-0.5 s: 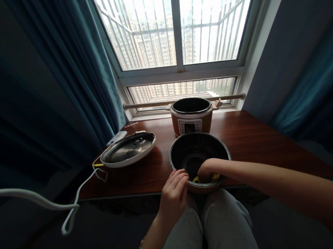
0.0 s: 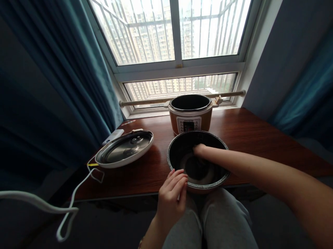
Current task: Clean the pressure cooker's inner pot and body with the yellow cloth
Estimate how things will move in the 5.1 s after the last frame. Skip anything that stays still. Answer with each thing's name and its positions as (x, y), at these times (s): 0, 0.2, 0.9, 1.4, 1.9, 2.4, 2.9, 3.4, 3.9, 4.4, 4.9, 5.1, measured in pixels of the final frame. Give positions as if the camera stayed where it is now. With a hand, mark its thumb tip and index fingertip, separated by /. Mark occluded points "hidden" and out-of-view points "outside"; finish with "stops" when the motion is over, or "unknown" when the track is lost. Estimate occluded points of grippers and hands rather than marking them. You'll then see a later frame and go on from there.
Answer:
yellow cloth with dark backing: (196, 160) (193, 154) (201, 177) (212, 176) (193, 151) (190, 155) (186, 160) (198, 185) (199, 184) (195, 155) (192, 138) (207, 141)
left hand: (183, 186)/(190, 180) (184, 187)/(191, 180) (184, 187)/(191, 180) (202, 182)/(214, 188) (185, 163)/(187, 163) (183, 160)/(183, 158) (185, 168)/(180, 172) (195, 178)/(200, 179) (183, 196)/(184, 180) (192, 202)/(198, 188) (189, 200)/(198, 188) (189, 201)/(197, 188)

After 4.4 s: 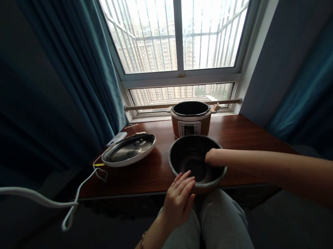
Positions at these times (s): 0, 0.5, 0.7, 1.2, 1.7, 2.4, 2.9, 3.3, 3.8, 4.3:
yellow cloth with dark backing: (194, 156) (192, 141) (206, 143) (201, 179) (208, 183) (183, 143) (183, 134) (172, 152) (177, 175) (201, 180)
left hand: (192, 196)/(197, 183) (189, 195)/(197, 183) (189, 195)/(196, 183) (189, 178)/(193, 167) (214, 172)/(214, 171) (184, 158)/(182, 158) (186, 145)/(191, 139) (175, 151)/(173, 148) (181, 178)/(178, 166) (209, 194)/(208, 179)
right hand: (210, 164)/(209, 166) (199, 148)/(199, 150) (210, 154)/(209, 155) (195, 169)/(196, 175) (218, 158)/(211, 159) (222, 161)/(217, 150) (223, 161)/(217, 151) (223, 161)/(217, 151) (222, 161)/(217, 151) (221, 157)/(217, 148)

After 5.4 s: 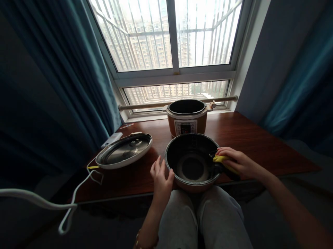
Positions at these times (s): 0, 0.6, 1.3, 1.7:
yellow cloth with dark backing: (225, 165) (199, 134) (223, 141) hidden
right hand: (224, 161)/(217, 158) (196, 133)/(194, 132) (223, 132)/(224, 131) unknown

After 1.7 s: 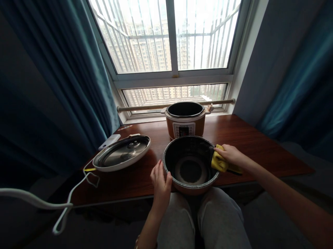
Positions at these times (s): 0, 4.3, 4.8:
yellow cloth with dark backing: hidden (209, 114) (222, 127)
black inner pot: (191, 165) (246, 138) (246, 138)
brown and white pressure cooker body: (185, 120) (183, 133) (186, 139)
left hand: (167, 172)/(164, 160) (156, 117)/(156, 123) (158, 117)/(159, 123)

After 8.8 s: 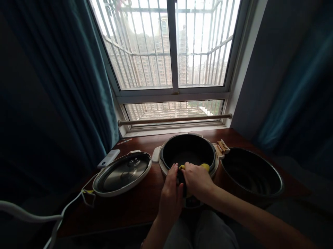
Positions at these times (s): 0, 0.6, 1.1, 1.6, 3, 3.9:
yellow cloth with dark backing: (194, 173) (188, 172) (168, 150) (182, 137) (172, 168) (182, 174)
left hand: (180, 183)/(179, 168) (193, 182)/(193, 174) (168, 154)/(171, 155) (178, 139)/(186, 132) (170, 165)/(168, 167) unknown
right hand: (185, 168)/(186, 171) (206, 157)/(202, 155) (206, 162)/(205, 169) (206, 162)/(204, 168) (206, 163)/(205, 170) (183, 153)/(187, 161)

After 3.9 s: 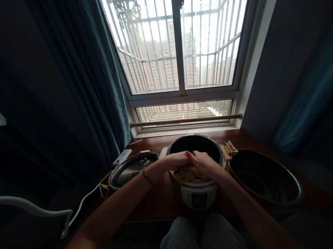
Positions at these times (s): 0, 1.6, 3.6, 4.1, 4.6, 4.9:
yellow cloth with dark backing: (187, 174) (189, 140) hidden (195, 143) (190, 151) (187, 155)
right hand: (188, 154)/(192, 162) (195, 146)/(194, 148) (208, 170)/(206, 175) stops

